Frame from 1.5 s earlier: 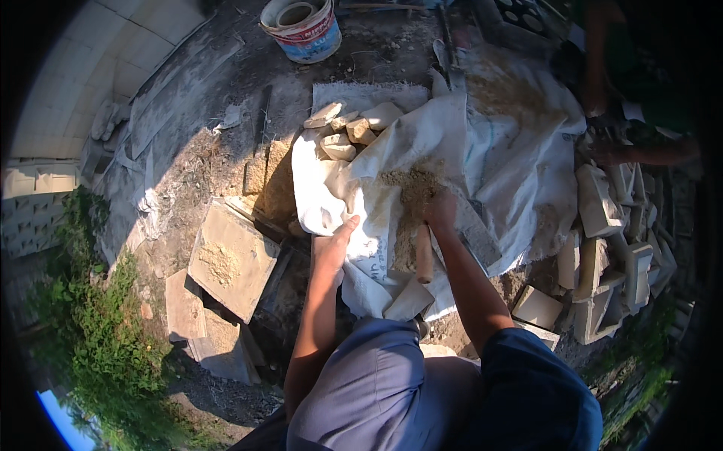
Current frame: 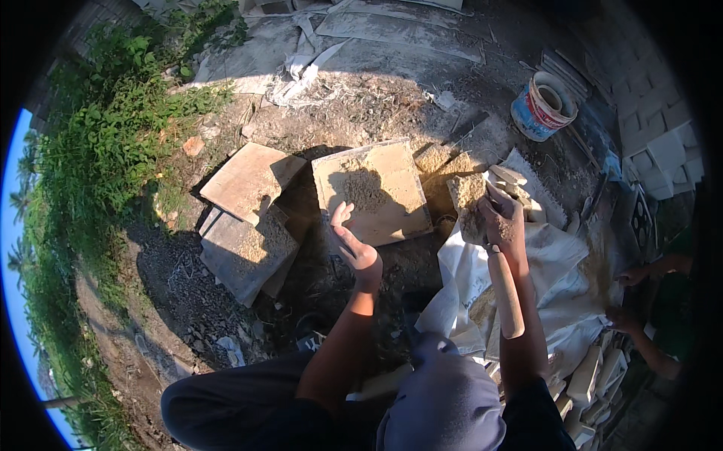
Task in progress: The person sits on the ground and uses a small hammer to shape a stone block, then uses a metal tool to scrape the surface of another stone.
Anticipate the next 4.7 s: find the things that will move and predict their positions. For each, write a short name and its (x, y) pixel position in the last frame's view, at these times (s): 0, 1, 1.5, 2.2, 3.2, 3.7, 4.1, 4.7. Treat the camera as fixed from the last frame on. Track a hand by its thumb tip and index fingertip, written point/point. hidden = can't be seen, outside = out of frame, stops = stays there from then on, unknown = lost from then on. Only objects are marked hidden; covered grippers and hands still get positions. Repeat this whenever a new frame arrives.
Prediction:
wooden-handled scoop trowel: (488, 246) (520, 287) (520, 277) (520, 277) (520, 277) hidden hidden hidden
rectangular metal float trowel: (519, 331) (519, 331) (519, 331) (519, 331) (519, 331) (508, 159) (444, 201) (396, 224)
white woven sack: (497, 288) (516, 283) (501, 271) (521, 273) (532, 261) stops
left hand: (342, 226)/(348, 203) (473, 261)/(452, 221) (486, 265)/(472, 213) (508, 222)/(503, 180) (393, 216)/(387, 194) (330, 203)/(323, 190) (319, 183)/(318, 175) (379, 187)/(372, 160)
right hand: (483, 201)/(482, 184) (540, 257)/(543, 252) (529, 260)/(553, 243) (566, 261)/(577, 254) (567, 297)/(567, 294) (513, 167)/(514, 154) (439, 201)/(444, 185) (387, 212)/(388, 207)

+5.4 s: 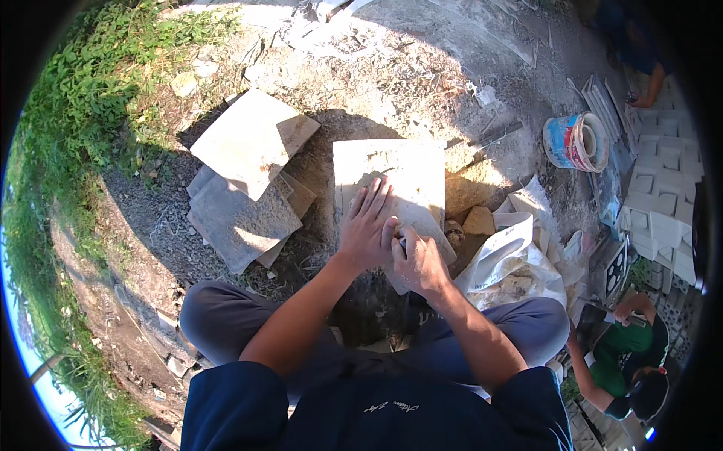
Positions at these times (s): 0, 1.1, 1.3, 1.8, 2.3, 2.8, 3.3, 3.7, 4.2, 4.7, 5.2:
rectangular metal float trowel: (404, 237) (397, 231) (406, 239) (411, 262) (398, 230) (397, 236) (451, 251) (427, 226) (451, 245) (406, 227) (415, 243)
left hand: (401, 223)/(397, 190) (387, 214)/(371, 176) (400, 219)/(392, 183) (412, 254)/(420, 218) (394, 216)/(399, 185) (391, 226)/(394, 191) (431, 276)/(444, 240) (399, 243)/(392, 204) (438, 247)/(442, 216) (402, 223)/(398, 192) (414, 240)/(408, 207)
right hand: (401, 252)/(402, 243) (394, 253)/(397, 231) (409, 256)/(410, 231) (414, 273)/(417, 250) (395, 239)/(398, 220) (391, 251)/(397, 233) (444, 270)/(450, 251) (419, 254)/(428, 234) (441, 262)/(444, 251) (398, 236)/(407, 225) (408, 252)/(416, 242)

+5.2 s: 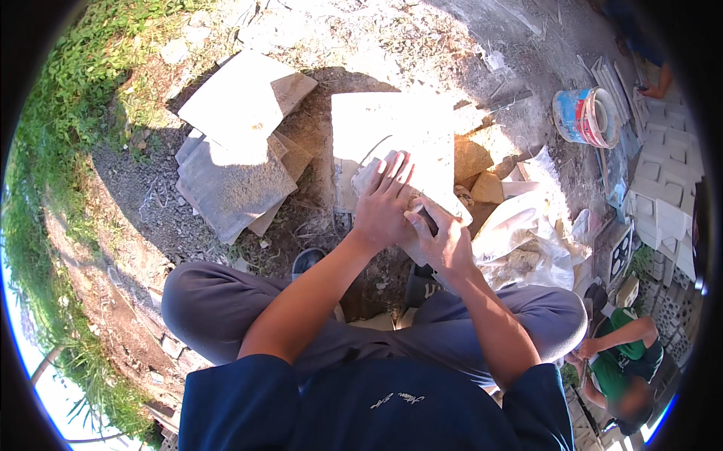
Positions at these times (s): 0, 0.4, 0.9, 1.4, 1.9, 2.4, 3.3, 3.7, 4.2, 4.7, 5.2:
rectangular metal float trowel: (418, 210) (433, 218) (456, 231) (479, 226) (479, 210) (428, 178) (486, 160) (391, 127) (488, 145) (497, 175) (416, 198)
left hand: (421, 201)/(414, 165) (435, 215)/(431, 177) (454, 222)/(452, 184) (479, 214)/(488, 178) (475, 199)/(483, 164) (426, 172)/(422, 137) (478, 151)/(476, 120) (385, 116)/(367, 87) (479, 131)/(460, 91) (484, 160)/(471, 124) (413, 184)/(395, 150)
right hand: (415, 213)/(423, 203) (428, 227)/(436, 212) (449, 237)/(458, 219) (480, 224)/(483, 212) (479, 205)/(480, 197) (421, 182)/(427, 173) (477, 164)/(493, 168) (389, 142)/(407, 134) (485, 153)/(497, 154) (492, 178)/(500, 186) (421, 212)/(432, 208)

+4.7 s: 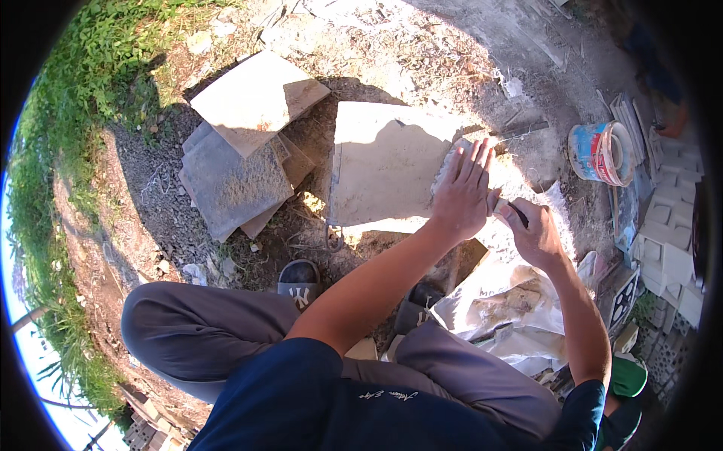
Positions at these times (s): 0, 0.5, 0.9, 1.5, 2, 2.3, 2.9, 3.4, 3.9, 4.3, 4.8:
rectangular metal float trowel: (503, 205) (415, 221) (512, 244) (517, 231) (464, 192) (522, 211) (520, 190) (389, 145) (418, 186) (467, 231) (439, 237)
left hand: (491, 189)/(480, 150) (414, 207)/(398, 169) (508, 229)/(500, 185) (515, 219)/(509, 181) (464, 178)/(453, 137) (522, 196)/(513, 154) (519, 177)/(514, 139) (388, 135)/(370, 101) (426, 169)/(401, 130) (468, 216)/(451, 174) (431, 215)/(421, 183)
right hand: (497, 208)/(505, 218) (417, 236)/(430, 234) (514, 249)/(518, 253) (523, 232)/(526, 238) (471, 197)/(478, 201) (531, 209)/(533, 217) (524, 189)/(528, 200) (391, 152)/(406, 154) (426, 193)/(440, 194) (464, 242)/(470, 234) (436, 252)/(449, 252)

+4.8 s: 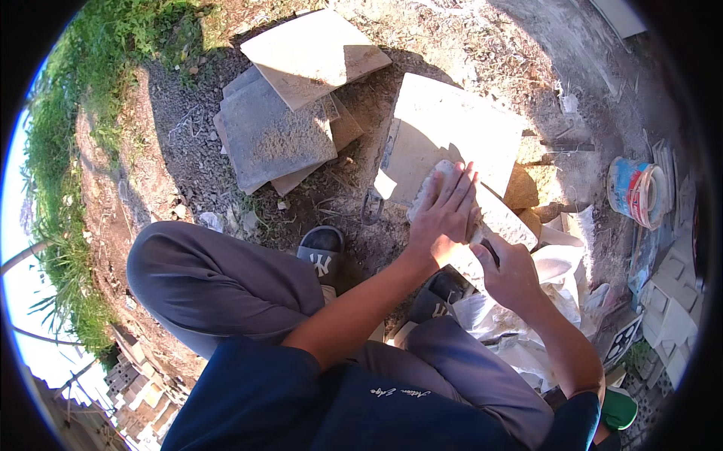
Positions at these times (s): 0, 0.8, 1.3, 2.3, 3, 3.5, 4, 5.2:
rectangular metal float trowel: (477, 231) (500, 241) (449, 82) (434, 118) (477, 163) (490, 146) (493, 160) (451, 210)
left hand: (472, 207)/(468, 172) (488, 236)/(487, 197) (317, 150)/(321, 134) (294, 166)/(315, 152) (484, 149)/(471, 109) (490, 131)/(479, 93) (497, 142)/(487, 106) (454, 190)/(449, 152)
right hand: (472, 246)/(482, 249) (495, 252)/(508, 248) (446, 101)/(468, 99) (426, 127)/(453, 136) (476, 175)/(489, 172) (482, 143)/(493, 137) (492, 167)/(498, 150) (455, 226)/(471, 225)

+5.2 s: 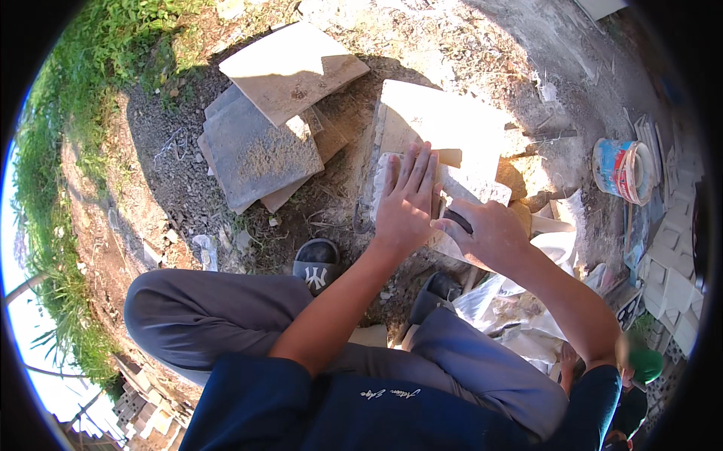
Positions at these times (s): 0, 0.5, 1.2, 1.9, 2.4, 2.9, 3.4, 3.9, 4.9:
rectangular metal float trowel: (443, 211) (542, 267) (539, 247) (534, 187) (524, 207) (504, 193) (510, 203) (485, 276) (458, 208)
left hand: (444, 191)/(436, 154) (543, 252)/(549, 216) (536, 232)/(541, 201) (528, 183)/(533, 151) (532, 212)/(555, 193) (524, 193)/(542, 191) (525, 195)/(544, 195) (500, 274)/(518, 268) (476, 207)/(499, 206)
right hand: (448, 226)/(464, 223) (541, 275)/(549, 270) (537, 255)/(543, 254) (537, 201)/(542, 204) (522, 234)/(523, 231) (504, 207)/(506, 214) (508, 212)/(510, 215) (475, 296)/(481, 296) (446, 225)/(448, 236)

